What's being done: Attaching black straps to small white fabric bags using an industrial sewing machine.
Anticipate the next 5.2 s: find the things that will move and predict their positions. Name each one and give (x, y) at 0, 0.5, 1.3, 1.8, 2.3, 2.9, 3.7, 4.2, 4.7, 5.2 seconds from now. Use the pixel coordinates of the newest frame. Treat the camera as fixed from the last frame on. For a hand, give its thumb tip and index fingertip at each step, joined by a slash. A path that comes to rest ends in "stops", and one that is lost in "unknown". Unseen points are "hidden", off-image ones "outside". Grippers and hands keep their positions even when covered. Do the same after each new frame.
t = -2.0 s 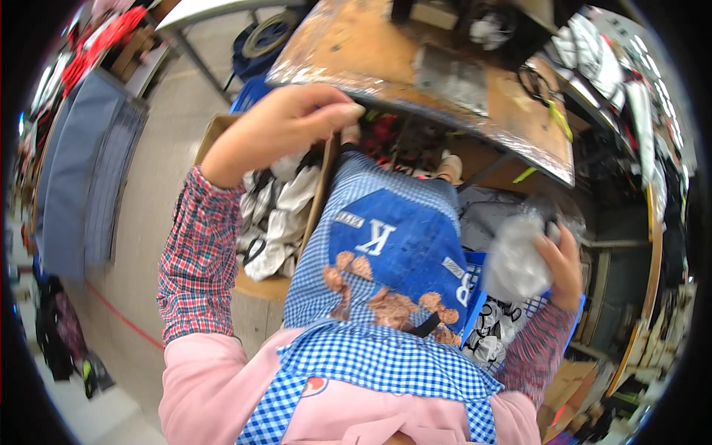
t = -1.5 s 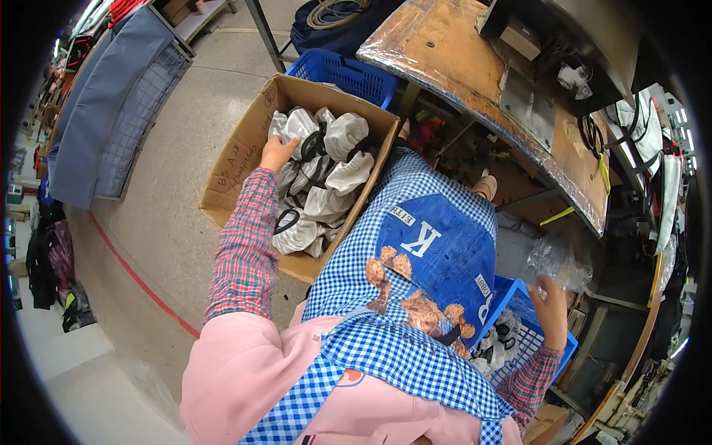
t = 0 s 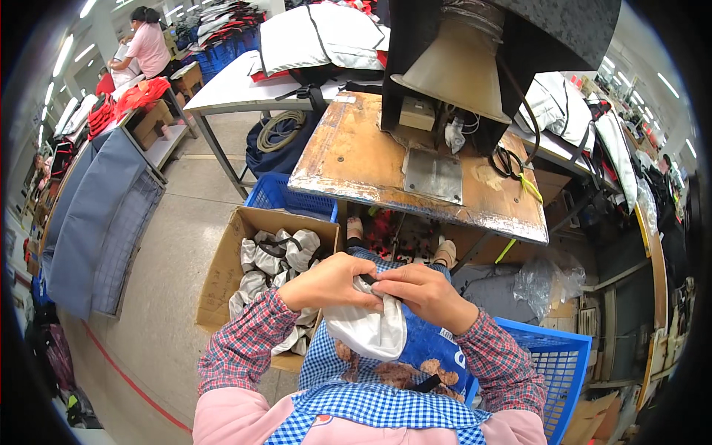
small white fabric bag with black strap: (367, 323) (380, 309) (390, 263) (399, 188) (409, 167) (408, 166) (410, 164) (395, 224) (388, 249) (381, 276)
left hand: (380, 308)/(373, 285) (389, 304)/(385, 271) (398, 239)/(411, 231) (404, 161)/(415, 156) unknown
right hand: (398, 298)/(381, 287) (399, 284)/(397, 275) (435, 246)/(434, 235) (451, 178)/(449, 177) (456, 157)/(454, 155) (457, 155)/(454, 153) (459, 151)/(452, 154) (431, 195)/(420, 198) (411, 219)/(408, 227) (425, 233)/(422, 243)

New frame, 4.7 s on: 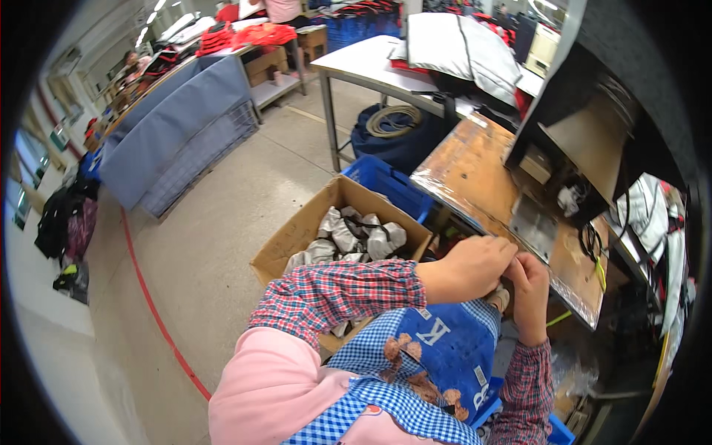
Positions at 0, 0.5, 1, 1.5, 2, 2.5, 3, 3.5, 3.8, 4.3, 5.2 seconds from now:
small white fabric bag with black strap: (475, 276) (468, 297) (479, 250) (504, 231) (507, 234) (509, 236) (510, 236) (508, 229) (489, 239) (495, 231) (498, 252)
left hand: (497, 277)/(508, 255) (508, 278)/(501, 279) (527, 236)/(523, 236) (546, 211)/(542, 213) (548, 209)/(545, 210) (549, 208)/(547, 211) (549, 207)/(547, 211) (543, 202)/(541, 204) (535, 217)/(533, 222) (540, 210)/(539, 215) (548, 228)/(545, 231)
right hand: (511, 258)/(504, 264) (518, 276)/(511, 283) (543, 240)/(533, 244) (560, 220)/(553, 225) (561, 218)/(555, 221) (562, 218)/(556, 220) (563, 219)/(557, 221) (579, 225)/(569, 230) (550, 246)/(545, 240) (555, 231)/(547, 230) (545, 246)/(535, 242)

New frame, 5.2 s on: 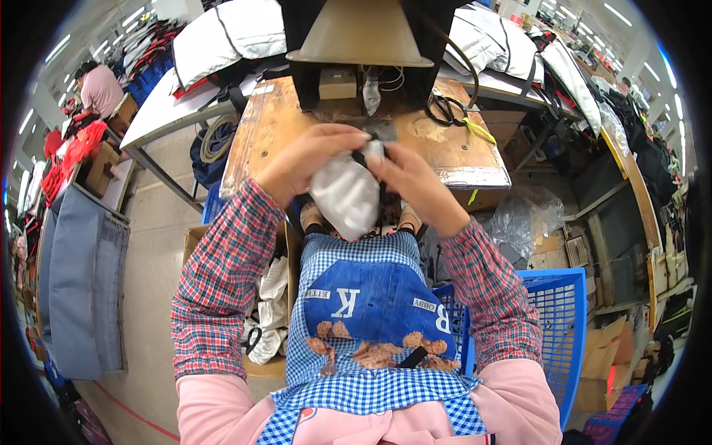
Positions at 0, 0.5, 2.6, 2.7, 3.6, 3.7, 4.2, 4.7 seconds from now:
small white fabric bag with black strap: (347, 191) (489, 314) hidden hidden hidden hidden hidden hidden
small white fabric bag with black strap: hidden (256, 249) (338, 302) (342, 305) (325, 222) (327, 192) (338, 147) (338, 141)
left hand: (363, 139)/(368, 143) (235, 267)/(230, 263) (356, 287)/(340, 265) (355, 286)/(342, 264) (341, 208)/(347, 195) (341, 171)/(344, 165) (342, 126)/(341, 129) (344, 119)/(343, 124)
right hand: (369, 160)/(363, 161) (523, 309)/(531, 296) (352, 269)/(342, 259) (353, 269)/(346, 260) (378, 199)/(373, 190) (384, 166)/(384, 161) (383, 119)/(381, 119) (384, 114)/(381, 115)

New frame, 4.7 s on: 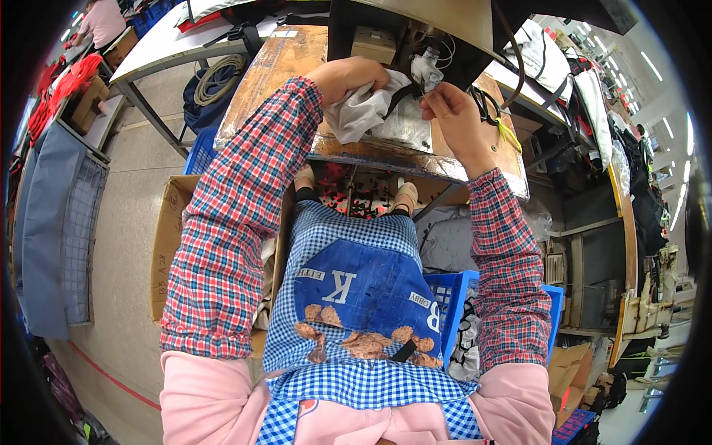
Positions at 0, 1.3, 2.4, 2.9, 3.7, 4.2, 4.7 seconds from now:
small white fabric bag with black strap: (363, 109) (353, 115) (356, 223) (377, 176) (401, 148) stops
left hand: (380, 87)/(377, 92) (366, 94)/(379, 95) (390, 172)/(394, 170) (392, 131)/(386, 132) (407, 91)/(403, 102) stops
right hand: (427, 94)/(422, 93) (426, 96)/(417, 96) (410, 161)/(398, 170) (419, 122)/(410, 132) (431, 95)/(423, 97) stops

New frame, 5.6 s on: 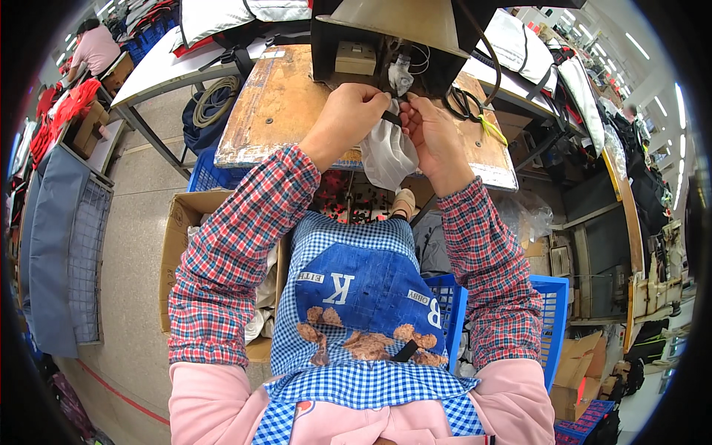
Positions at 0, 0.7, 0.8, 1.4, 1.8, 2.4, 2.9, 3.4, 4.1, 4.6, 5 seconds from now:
small white fabric bag with black strap: (388, 150) (388, 150) (387, 150) (350, 197) (361, 198) (362, 161) (370, 143) (410, 213) hidden hidden hidden
small white fabric bag with black strap: hidden hidden hidden hidden hidden hidden hidden hidden (237, 263) (230, 262) (280, 259)
left hand: (385, 98)/(383, 105) (385, 98)/(381, 107) (384, 97)/(381, 107) (361, 140)/(369, 147) (379, 153)/(380, 160) (378, 113)/(377, 125) (381, 92)/(378, 104) (421, 152)/(422, 162) (232, 266)/(221, 257) (224, 255)/(221, 248) (278, 276)/(280, 268)
right hand: (413, 95)/(410, 102) (416, 95)/(414, 101) (418, 94)/(415, 100) (447, 197)/(443, 202) (406, 165)/(397, 159) (401, 121)/(392, 124) (407, 100)/(399, 104) (432, 189)/(422, 190) (423, 226)/(414, 230) (392, 234)/(387, 231) (303, 258)/(296, 254)

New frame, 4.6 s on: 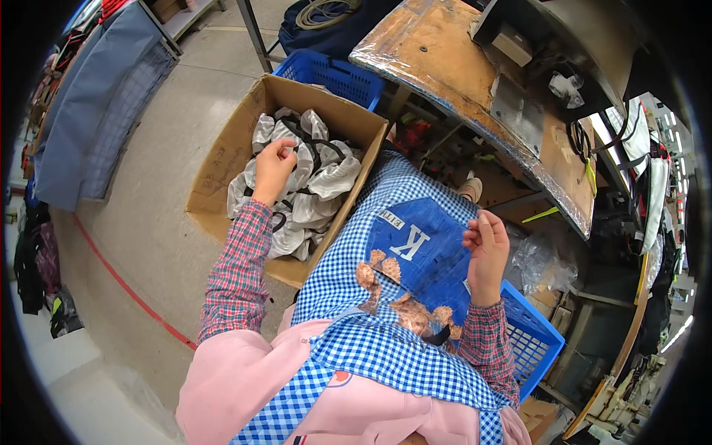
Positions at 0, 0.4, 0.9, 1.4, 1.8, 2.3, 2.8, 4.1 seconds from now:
small white fabric bag with black strap: (296, 167) (385, 188) (440, 215) (428, 239) (407, 266) (412, 274) (398, 274) (499, 104)
left hand: (293, 158)/(292, 149) (376, 205)/(386, 198) (398, 221)/(410, 191) (426, 224)/(430, 211) (419, 207)/(414, 208) (439, 262)/(430, 246) (427, 278)/(420, 266) (505, 95)/(516, 91)
right hand: (485, 218)/(480, 213) (408, 199)/(397, 192) (463, 205)/(453, 188) (463, 213)/(450, 204) (449, 249)/(443, 230) (457, 240)/(451, 226) (460, 266)/(448, 242) (552, 110)/(545, 106)

